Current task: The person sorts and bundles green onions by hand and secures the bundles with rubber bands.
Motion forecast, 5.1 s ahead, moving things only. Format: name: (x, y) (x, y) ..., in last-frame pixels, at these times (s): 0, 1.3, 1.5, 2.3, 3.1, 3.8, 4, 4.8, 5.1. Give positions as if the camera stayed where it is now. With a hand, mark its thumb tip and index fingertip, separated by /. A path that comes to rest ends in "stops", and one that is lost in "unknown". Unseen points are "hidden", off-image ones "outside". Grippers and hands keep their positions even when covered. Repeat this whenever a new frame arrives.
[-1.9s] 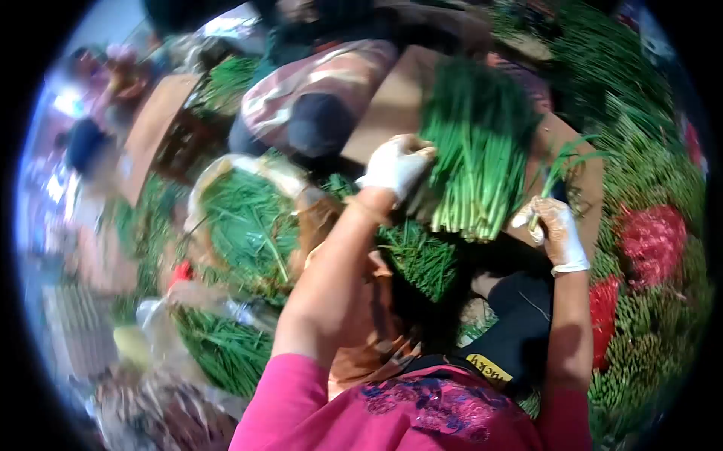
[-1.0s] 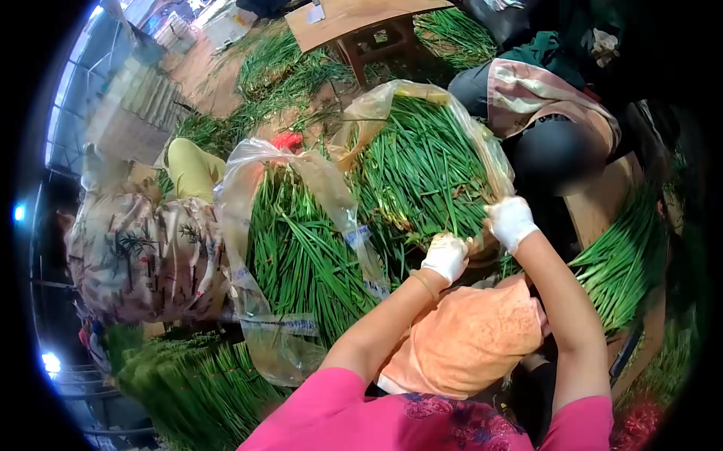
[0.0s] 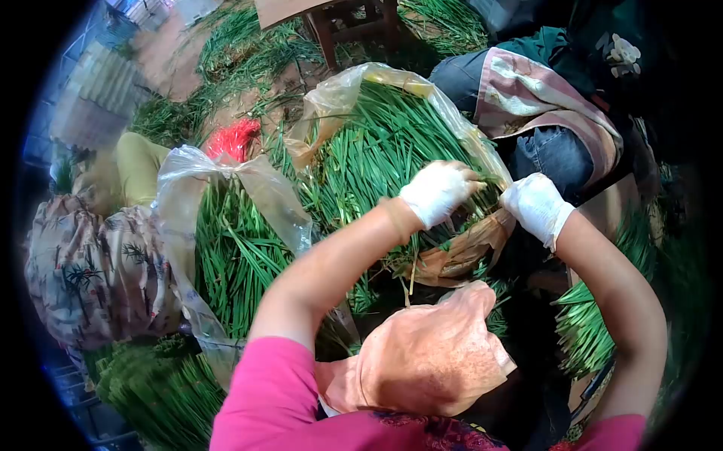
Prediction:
bunch of green onions: hidden (418, 167) (425, 172) (458, 183) (497, 237) outside outside (431, 422) (383, 377)
left hand: (463, 196)/(475, 184) (426, 251)/(443, 237) (430, 258)/(454, 238) (432, 244)/(437, 217) (417, 267)/(423, 240) (506, 428)/(515, 397) outside outside/(390, 439) (317, 434)/(326, 419)
right hand: (518, 204)/(517, 203) (496, 200)/(494, 194) (444, 198)/(440, 194) (484, 218)/(475, 220) (522, 300)/(519, 290) outside outside (438, 448)/(458, 422) (511, 388)/(504, 392)

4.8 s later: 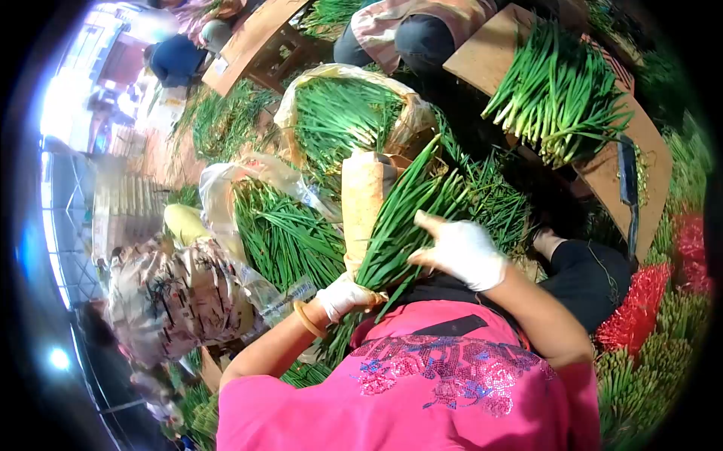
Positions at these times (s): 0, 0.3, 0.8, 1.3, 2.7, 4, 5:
bunch of green onions: (398, 231) (372, 235) (376, 240) (384, 237) (376, 235) (411, 243) (410, 239)
left hand: (381, 300)/(390, 280) (341, 310)/(346, 295) (328, 312)/(337, 296) (324, 294)/(331, 271) (350, 309)/(353, 296) (353, 295)/(358, 278) (361, 307)/(366, 296)
right hand: (416, 254)/(423, 223) (488, 196)/(487, 205) (511, 163)/(506, 168) (435, 205)/(434, 204) (474, 204)/(466, 214) (625, 215)/(617, 211) (477, 237)/(474, 232)

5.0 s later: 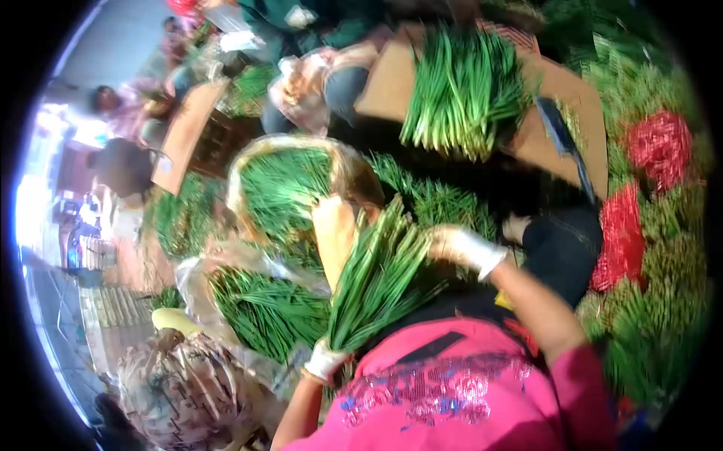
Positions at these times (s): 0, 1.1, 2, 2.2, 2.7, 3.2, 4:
bunch of green onions: (375, 276) (345, 311) (499, 87) (537, 62) (472, 110) (393, 136) (308, 223)
left hand: (353, 352)/(354, 340) (283, 344)/(295, 316) (171, 264)/(96, 219) (328, 270)/(324, 234) (449, 252)/(452, 163) (466, 234)/(450, 168) (236, 226)/(242, 219)
right hand: (430, 250)/(427, 247) (378, 240)/(347, 232) (484, 84)/(461, 55) (520, 76)/(497, 47) (442, 140)/(433, 113) (378, 137)/(358, 90) (508, 207)/(500, 217)

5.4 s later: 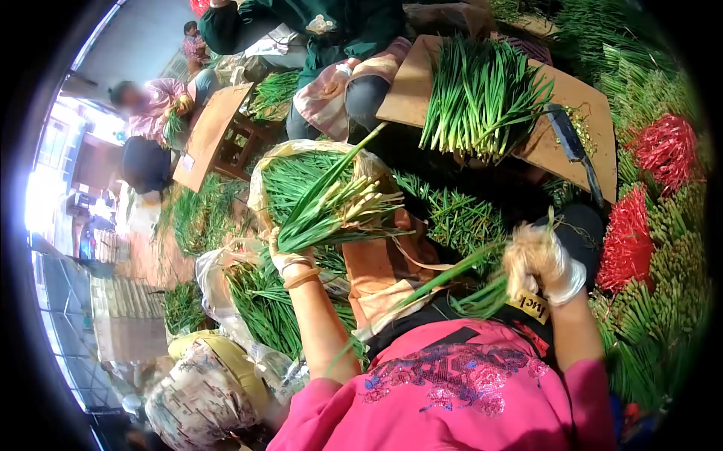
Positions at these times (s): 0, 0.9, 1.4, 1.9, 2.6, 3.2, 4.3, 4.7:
bunch of green onions: (325, 214) (349, 214) (349, 220) (345, 227) (304, 241) (318, 204) (303, 261) (376, 217)
handful of loose green onion leaves: (491, 276) (429, 252) (456, 234) (526, 211) (502, 210) (625, 208) (539, 170) (422, 211)
left hand: (272, 231)/(278, 223) (282, 219)/(284, 211) (278, 222)/(281, 215) (283, 218)/(284, 209) (253, 226)/(253, 208) (292, 187)/(298, 183) (235, 232)/(240, 221) (361, 187)/(378, 169)
right hand: (508, 258)/(507, 273) (417, 235)/(411, 243) (446, 232)/(428, 230) (506, 208)/(494, 205) (484, 228)/(480, 235) (600, 193)/(599, 189) (525, 191)/(509, 201) (439, 243)/(441, 252)

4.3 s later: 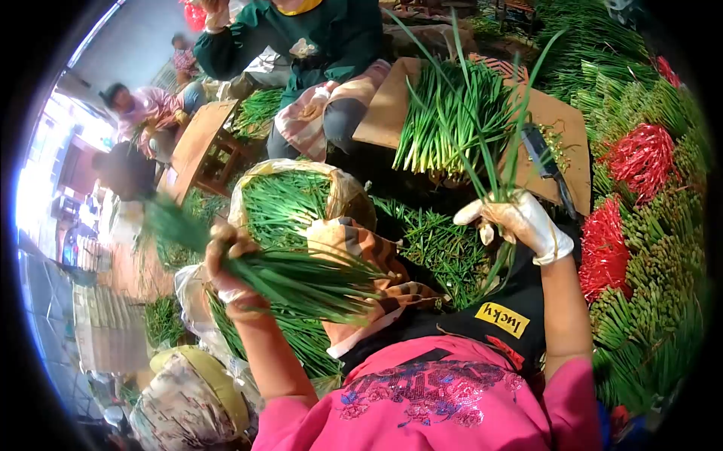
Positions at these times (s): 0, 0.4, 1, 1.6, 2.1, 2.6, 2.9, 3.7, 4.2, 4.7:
bunch of green onions: (277, 274) (342, 232) (311, 255) (312, 252) (314, 249) (558, 93) (565, 72) (636, 157) (519, 161) (377, 213)
handful of loose green onion leaves: (499, 186) (388, 228) (330, 229) (336, 232) hidden hidden hidden hidden hidden hidden
left hand: (214, 244)/(219, 234) (327, 204)/(345, 188) (258, 224)/(271, 210) (276, 219)/(286, 210) (281, 217)/(288, 217) (575, 40)/(565, 36) (582, 82)/(569, 67) (441, 291)/(430, 284) (533, 225)/(508, 147) (344, 185)/(350, 169)
right hand: (485, 206)/(471, 217) (404, 257)/(408, 267) (369, 217)/(360, 213) (378, 227)/(376, 216) (427, 231)/(419, 191) (521, 112)/(533, 67) (546, 105)/(560, 83) (677, 130)/(664, 123) (522, 144)/(500, 132) (482, 267)/(481, 282)

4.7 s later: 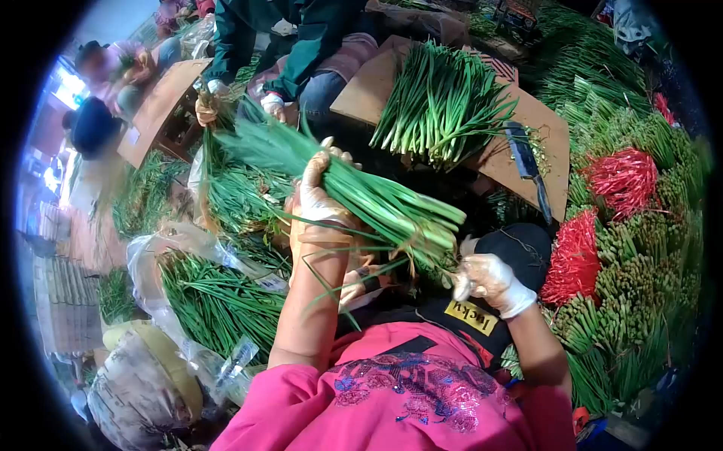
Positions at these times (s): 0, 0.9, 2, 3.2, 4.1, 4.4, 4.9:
bunch of green onions: (356, 192) (348, 192) (305, 193) (322, 205) (334, 209) (342, 214) (327, 209)
left hand: (323, 156)/(331, 140) (329, 170)/(334, 160) (267, 179)/(277, 166) (288, 187)/(302, 173) (314, 187)/(323, 181) (321, 186)/(327, 164) (293, 190)/(312, 177)
right hand: (466, 262)/(461, 278) (457, 238)/(448, 237) (459, 260)/(449, 249) (490, 257)/(487, 258) (519, 227)/(504, 212) (441, 249)/(429, 233) (489, 227)/(485, 224)

